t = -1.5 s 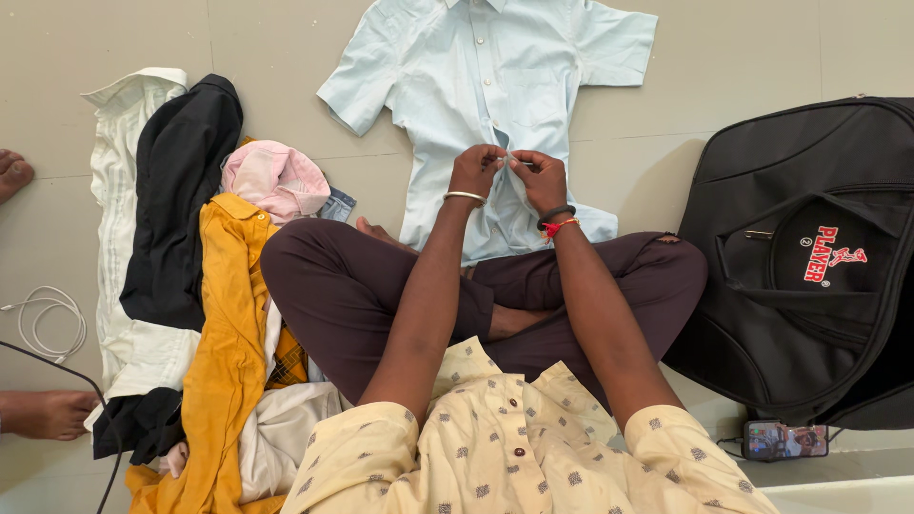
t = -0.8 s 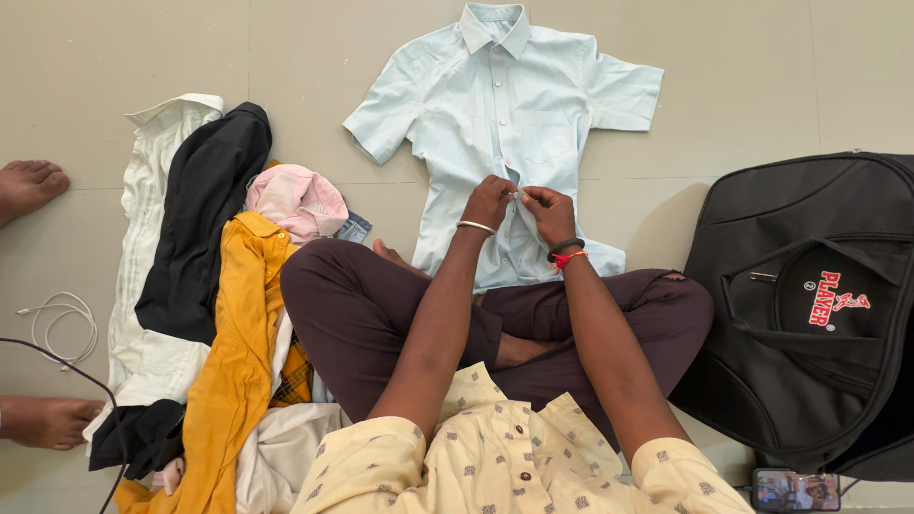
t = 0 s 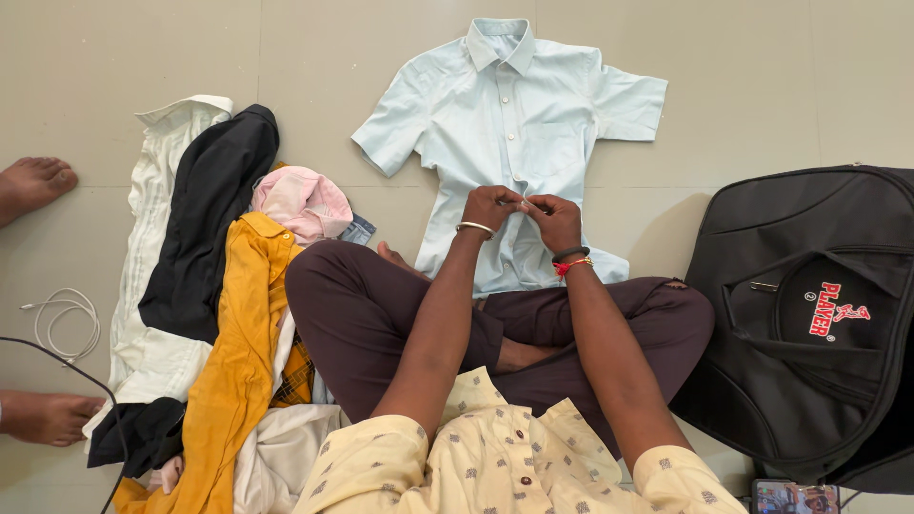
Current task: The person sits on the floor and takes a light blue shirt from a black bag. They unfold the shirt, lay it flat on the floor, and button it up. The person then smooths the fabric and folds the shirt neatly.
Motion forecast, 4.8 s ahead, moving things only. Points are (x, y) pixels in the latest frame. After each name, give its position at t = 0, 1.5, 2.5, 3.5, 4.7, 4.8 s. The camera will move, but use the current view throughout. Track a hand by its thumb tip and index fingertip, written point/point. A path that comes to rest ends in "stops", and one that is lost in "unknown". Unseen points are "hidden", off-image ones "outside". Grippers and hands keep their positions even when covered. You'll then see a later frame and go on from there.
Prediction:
left hand: (524, 207)/(520, 198) (520, 207)/(521, 208) (518, 206)/(521, 203) (489, 206)/(466, 179) (485, 178)/(458, 136) (478, 171)/(453, 134)
right hand: (523, 207)/(526, 201) (529, 210)/(528, 204) (519, 224)/(523, 217) (525, 217)/(560, 190) (611, 165)/(609, 170) (612, 158)/(616, 159)

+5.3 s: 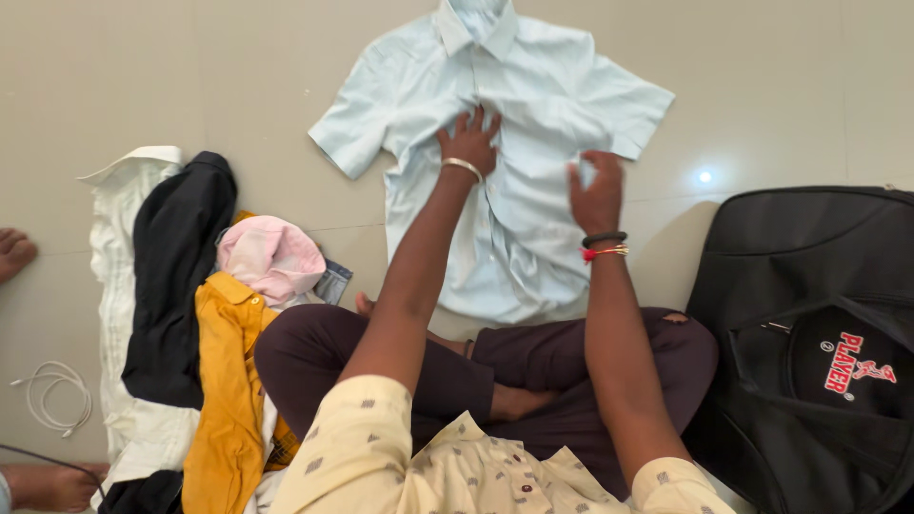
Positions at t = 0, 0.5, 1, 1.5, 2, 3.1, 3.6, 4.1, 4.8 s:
light blue short-sleeved shirt: (486, 151) (491, 127) (505, 161) (508, 175) (506, 174) (509, 178) (505, 189) (506, 191) (504, 183)
left hand: (494, 152)/(498, 116) (496, 174)/(475, 161) (504, 245)/(494, 233) (512, 251)/(507, 248) (516, 253)/(513, 234) (519, 247)/(513, 239) (516, 255)/(516, 243) stops
right hand: (570, 166)/(585, 156) (535, 231)/(552, 221) (527, 249)/(545, 237) (528, 248)/(531, 238) (528, 250)/(526, 238) (523, 247)/(524, 236) (522, 259)/(513, 253) (523, 257)/(520, 254) (525, 253)/(524, 258)

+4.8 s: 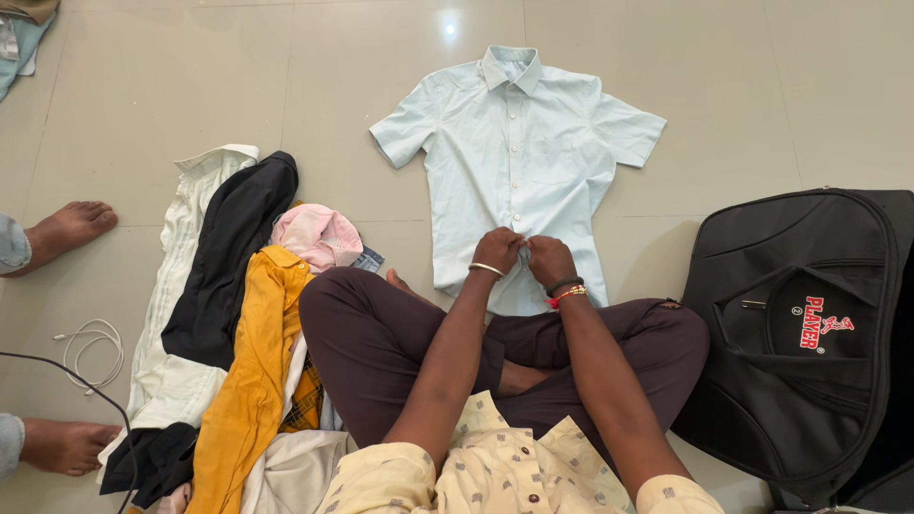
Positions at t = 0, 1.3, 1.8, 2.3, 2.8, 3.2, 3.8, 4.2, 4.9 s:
light blue short-sleeved shirt: (514, 181) (509, 185) (508, 187) (504, 188) (512, 188) (497, 173) (493, 161) (489, 162) (500, 169)
left hand: (520, 242)/(521, 239) (517, 251)/(518, 249) (498, 242)/(497, 224) (498, 251)/(495, 226) (511, 240)/(518, 221) (498, 212)/(508, 191) (485, 223)/(475, 206) (474, 256)/(463, 248) (487, 251)/(476, 246)
right hand: (530, 243)/(529, 250) (522, 253)/(526, 256) (515, 282)/(518, 276) (510, 302)/(518, 297) (517, 295)/(519, 292) (534, 284)/(539, 281) (532, 249)/(547, 247) (496, 272)/(511, 254) (514, 261)/(523, 256)

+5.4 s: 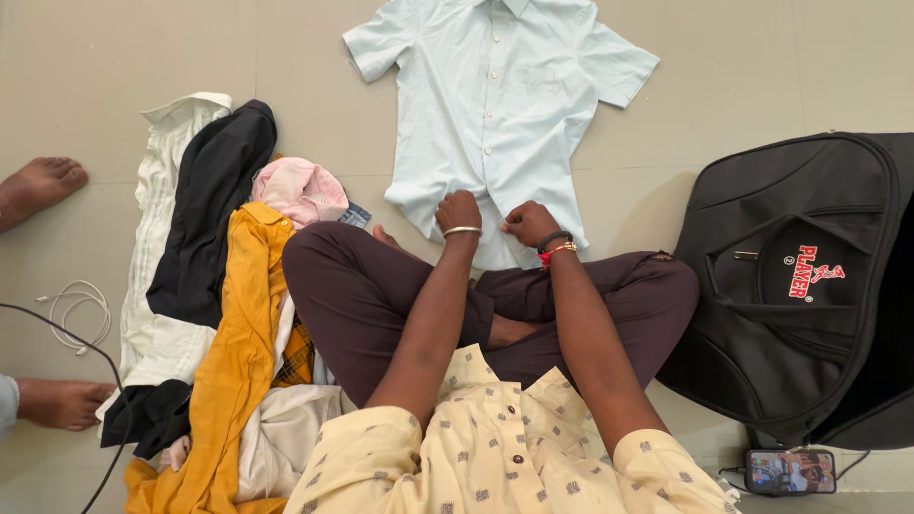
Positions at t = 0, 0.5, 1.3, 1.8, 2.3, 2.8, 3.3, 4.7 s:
left hand: (465, 201)/(461, 200) (502, 201)/(500, 192) (502, 194)/(505, 185) (504, 194)/(502, 185) (505, 189)/(494, 191) (507, 202)/(502, 184) (504, 210)/(512, 192) (496, 222)/(502, 212)
right hand: (502, 226)/(508, 224) (519, 192)/(519, 192) (524, 190)/(525, 185) (514, 193)/(515, 187) (515, 196)/(516, 189) (511, 206)/(516, 198) (506, 212)/(509, 204) (515, 223)/(509, 221)

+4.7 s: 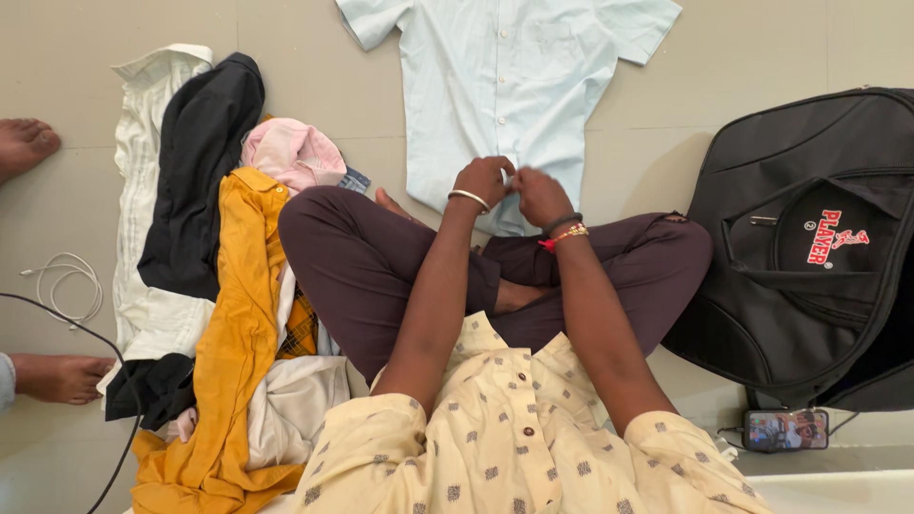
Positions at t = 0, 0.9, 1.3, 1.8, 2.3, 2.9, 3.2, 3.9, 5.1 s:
light blue short-sleeved shirt: (498, 79) (502, 139) (498, 171) (501, 175) (497, 126) (504, 132) (498, 130) (503, 183) outside
left hand: (503, 188)/(508, 178) (514, 205)/(459, 153) (500, 195)/(489, 192) (529, 80)/(518, 73) (514, 21)/outside (440, 36)/(409, 8) (491, 60)/(468, 23) (420, 146)/(424, 121) (447, 138)/(437, 109)
right hand: (522, 189)/(516, 187) (539, 197)/(568, 187) (505, 238)/(504, 174) (513, 127)/(561, 78) (506, 62)/(556, 6) (522, 49)/(560, 6) (526, 70)/(563, 21) (594, 164)/(585, 152) (545, 137)/(539, 116)

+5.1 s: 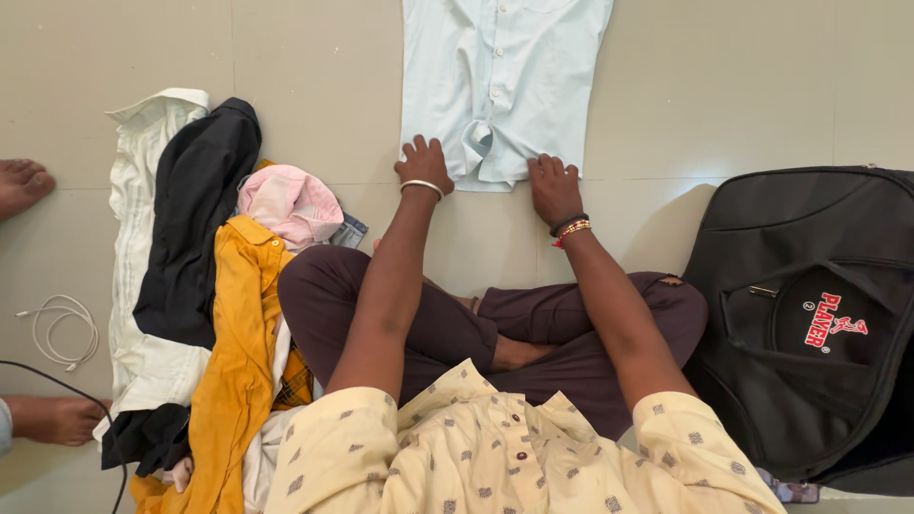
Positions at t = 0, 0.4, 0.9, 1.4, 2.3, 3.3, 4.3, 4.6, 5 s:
light blue short-sleeved shirt: (498, 43) (495, 63) (509, 77) (502, 87) (512, 95) (500, 101) (502, 105) (505, 102) (504, 117)
left hand: (441, 181)/(432, 152) (409, 190)/(408, 187) (475, 198)/(481, 188) (497, 209)/(493, 203) (518, 224)/(510, 220) (478, 191)/(473, 184) (476, 125)/(504, 94) (502, 145)/(502, 98) (498, 157)/(503, 151)
right hand: (539, 181)/(533, 161) (585, 188)/(581, 187) (531, 224)/(534, 213) (539, 201)/(544, 193) (519, 229)/(520, 214) (516, 259)/(515, 261) (506, 265)/(506, 269) (508, 265)/(508, 267) (512, 273)/(510, 274)

